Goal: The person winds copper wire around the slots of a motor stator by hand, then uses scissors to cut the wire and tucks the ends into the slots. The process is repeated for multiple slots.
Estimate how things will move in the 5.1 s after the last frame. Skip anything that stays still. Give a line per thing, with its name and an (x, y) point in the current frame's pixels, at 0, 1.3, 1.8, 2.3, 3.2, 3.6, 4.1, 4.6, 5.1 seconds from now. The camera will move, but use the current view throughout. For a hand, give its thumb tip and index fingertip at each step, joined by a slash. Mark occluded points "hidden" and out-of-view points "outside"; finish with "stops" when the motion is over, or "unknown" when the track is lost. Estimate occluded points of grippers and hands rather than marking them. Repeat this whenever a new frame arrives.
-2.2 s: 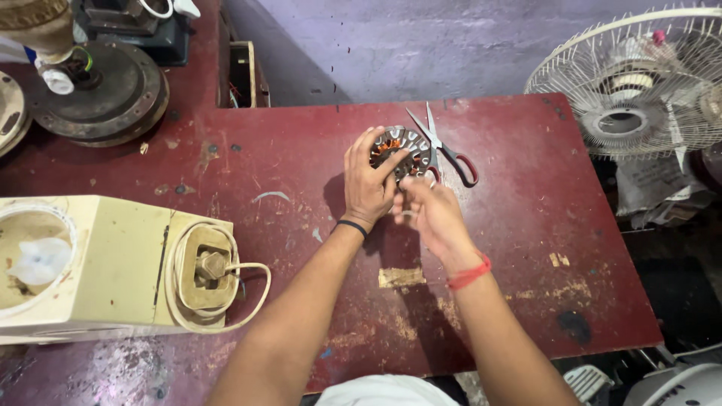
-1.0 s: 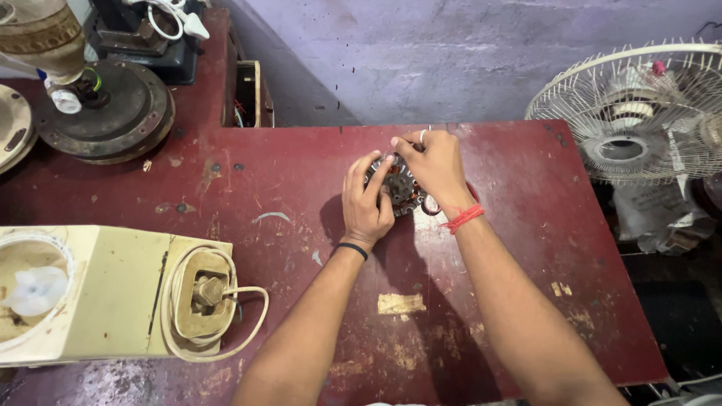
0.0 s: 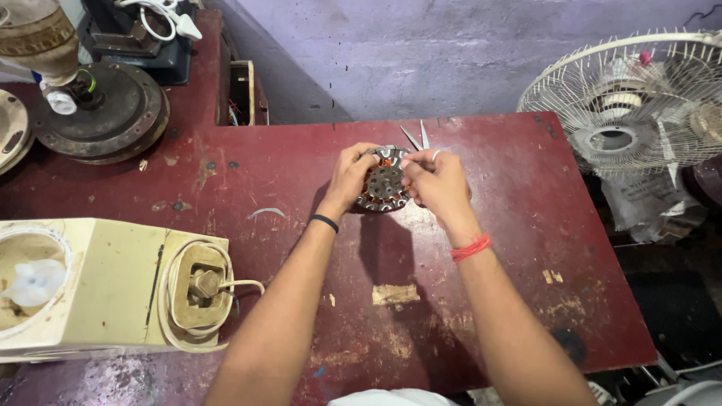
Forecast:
round motor stator with copper windings: (384, 180) (387, 178) (387, 179) (385, 178) (394, 218) (400, 224) (397, 217) (394, 219) (391, 220)
left hand: (373, 155)/(382, 151) (380, 169)/(379, 153) (385, 167)/(377, 146) (385, 170)/(379, 150) (391, 209)/(390, 186) (386, 207)/(387, 187) (388, 205)/(386, 191) (393, 208)/(387, 191) (388, 208)/(381, 194)
right hand: (406, 166)/(403, 165) (407, 215)/(402, 210) (397, 252)/(390, 250) (427, 223)/(439, 204) (404, 205)/(404, 190) (398, 212)/(404, 175) (396, 210)/(410, 175) (394, 213)/(420, 188) (392, 213)/(416, 191)

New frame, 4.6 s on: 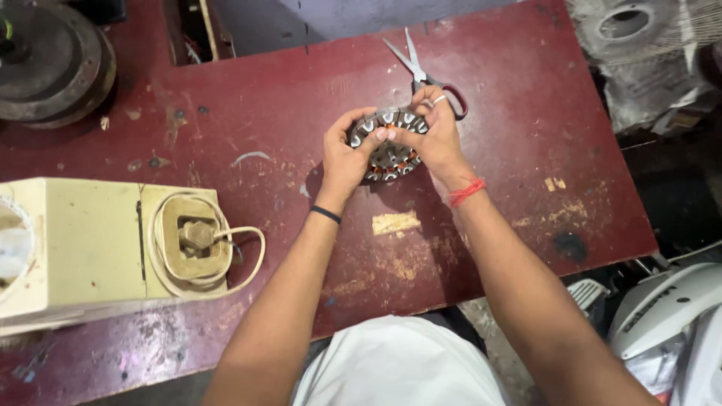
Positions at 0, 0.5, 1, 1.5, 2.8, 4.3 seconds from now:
left hand: (386, 132)/(377, 114) (380, 132)/(371, 118) (373, 140)/(375, 109) (366, 169)/(399, 131) (383, 130)/(381, 105) (377, 137)/(379, 114)
right hand: (387, 137)/(412, 105) (385, 138)/(409, 109) (412, 140)/(430, 128) (390, 142)/(396, 145) (402, 127)/(400, 125) (413, 178)/(407, 176)

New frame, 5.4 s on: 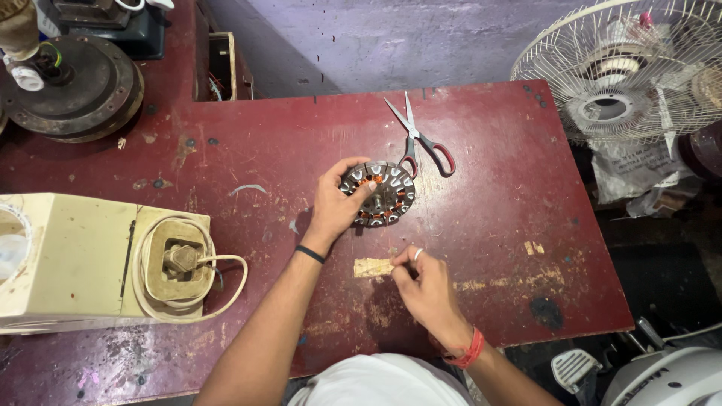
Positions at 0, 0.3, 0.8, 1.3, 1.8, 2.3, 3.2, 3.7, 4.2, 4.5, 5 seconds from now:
left hand: (373, 185)/(369, 162) (370, 185)/(367, 167) (371, 187)/(369, 160) (373, 184)/(370, 163) (374, 185)/(370, 168) (374, 182)/(363, 155) (356, 211)/(384, 187) (379, 203)/(380, 192) (372, 186)/(361, 158) (371, 180)/(371, 154) (371, 179)/(375, 162)
right hand: (399, 269)/(394, 269) (392, 297)/(385, 295) (388, 184)/(395, 146) (380, 185)/(382, 158) (380, 185)/(382, 160) (379, 184)/(395, 152) (379, 194)/(384, 190) (404, 229)/(400, 226) (388, 165)/(389, 167) (388, 160)/(389, 161) (386, 198)/(382, 198)

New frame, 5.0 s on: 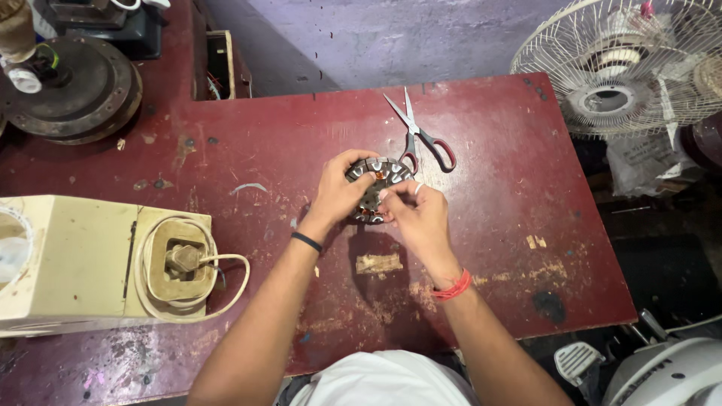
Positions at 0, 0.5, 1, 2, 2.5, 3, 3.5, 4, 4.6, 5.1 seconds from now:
left hand: (371, 175)/(375, 158) (367, 175)/(376, 165) (367, 176)/(373, 165) (371, 183)/(369, 160) (366, 182)/(362, 156) (362, 187)/(363, 153) (354, 209)/(380, 192) (362, 208)/(379, 195) (369, 197)/(366, 167) (357, 193)/(373, 154)
right hand: (386, 194)/(383, 195) (388, 195)/(386, 197) (389, 219)/(384, 217) (385, 277)/(382, 279) (396, 251)/(394, 242) (374, 205)/(377, 202) (371, 236)/(372, 233) (348, 254)/(346, 255) (398, 166)/(395, 166) (387, 156)/(390, 153)

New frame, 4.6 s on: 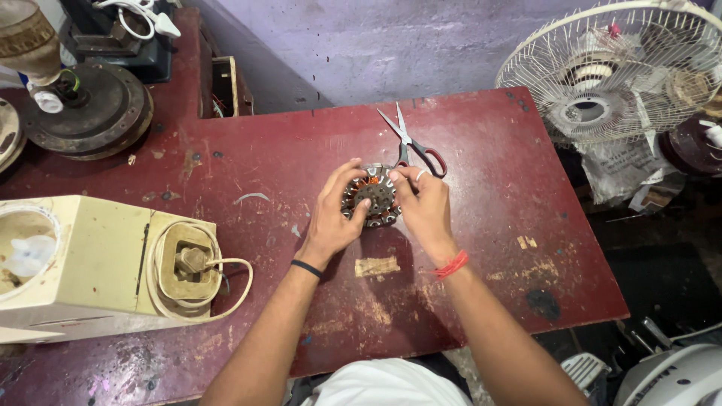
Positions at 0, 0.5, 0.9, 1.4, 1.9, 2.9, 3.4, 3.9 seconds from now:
left hand: (366, 202)/(363, 174) (355, 199)/(370, 163) (358, 193)/(367, 163) (361, 181)/(366, 165) (359, 177)/(365, 166) (375, 181)/(380, 171) (372, 182)/(375, 168) (368, 182)/(371, 176)
right hand: (393, 173)/(391, 174) (382, 165)/(385, 162) (381, 194)/(386, 189) (380, 191)/(379, 189) (377, 188)/(381, 188) (385, 181)/(389, 179) (388, 193)/(387, 190) (386, 191)/(386, 182)

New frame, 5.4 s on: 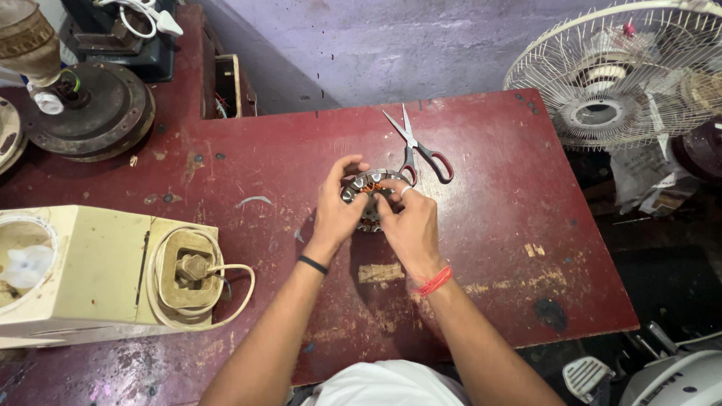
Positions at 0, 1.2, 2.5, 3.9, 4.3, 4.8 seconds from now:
left hand: (364, 192)/(362, 162) (378, 193)/(375, 169) (372, 194)/(369, 175) (360, 209)/(389, 188) (363, 209)/(387, 195) (366, 206)/(381, 196)
right hand: (381, 196)/(382, 185) (383, 226)/(383, 219) (383, 318)/(391, 283) (394, 206)/(407, 218) (384, 226)/(394, 229) (402, 190)/(404, 191)

